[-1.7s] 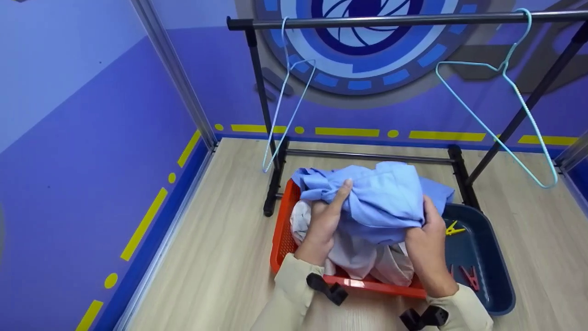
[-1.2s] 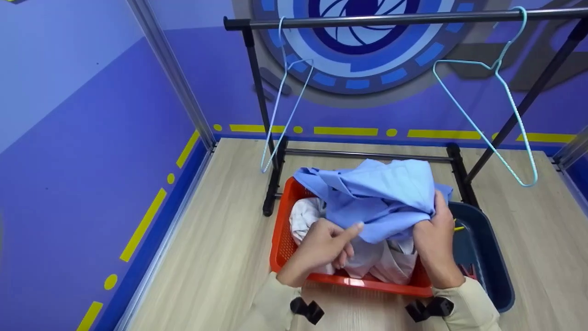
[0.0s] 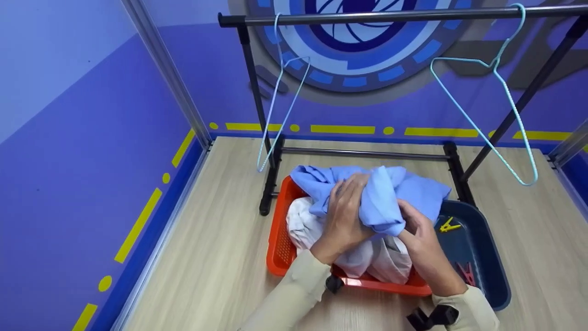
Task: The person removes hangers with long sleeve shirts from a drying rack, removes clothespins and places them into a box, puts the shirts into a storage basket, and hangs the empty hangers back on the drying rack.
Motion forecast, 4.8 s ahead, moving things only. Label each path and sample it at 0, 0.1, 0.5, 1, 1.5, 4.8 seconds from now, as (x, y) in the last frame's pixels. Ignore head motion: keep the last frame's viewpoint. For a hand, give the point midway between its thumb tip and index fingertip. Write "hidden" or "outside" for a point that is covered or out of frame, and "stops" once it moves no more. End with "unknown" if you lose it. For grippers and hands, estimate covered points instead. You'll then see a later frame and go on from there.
light blue long sleeve shirt: (377, 196) (377, 197) (374, 195) (372, 194) (359, 183) (386, 215)
left hand: (381, 202) (379, 205) (370, 200) (365, 194) (359, 178) (332, 200)
right hand: (387, 212) (388, 215) (401, 216) (431, 230) (424, 242) unknown

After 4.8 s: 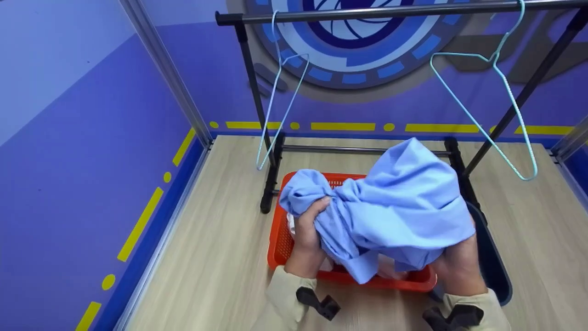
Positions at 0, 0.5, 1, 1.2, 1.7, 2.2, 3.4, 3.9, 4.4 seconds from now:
light blue long sleeve shirt: (386, 211) (394, 224) (391, 235) (388, 233) (375, 216) (386, 229) (360, 230) (353, 231) (353, 228)
left hand: (331, 197) (365, 208) (375, 214) (368, 209) (359, 196) (363, 196) (333, 227) (325, 241) (328, 240)

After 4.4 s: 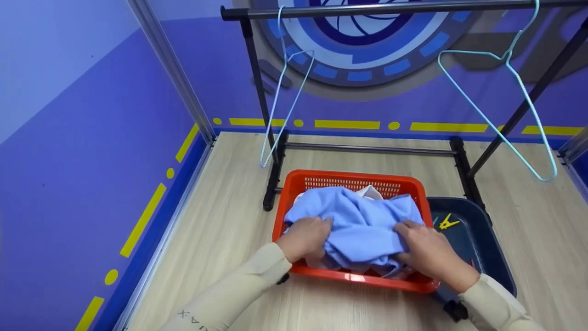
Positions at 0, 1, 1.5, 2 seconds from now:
left hand: (331, 238) (348, 231) (346, 234) (345, 237)
right hand: (396, 241) (383, 234) (379, 237) (377, 238)

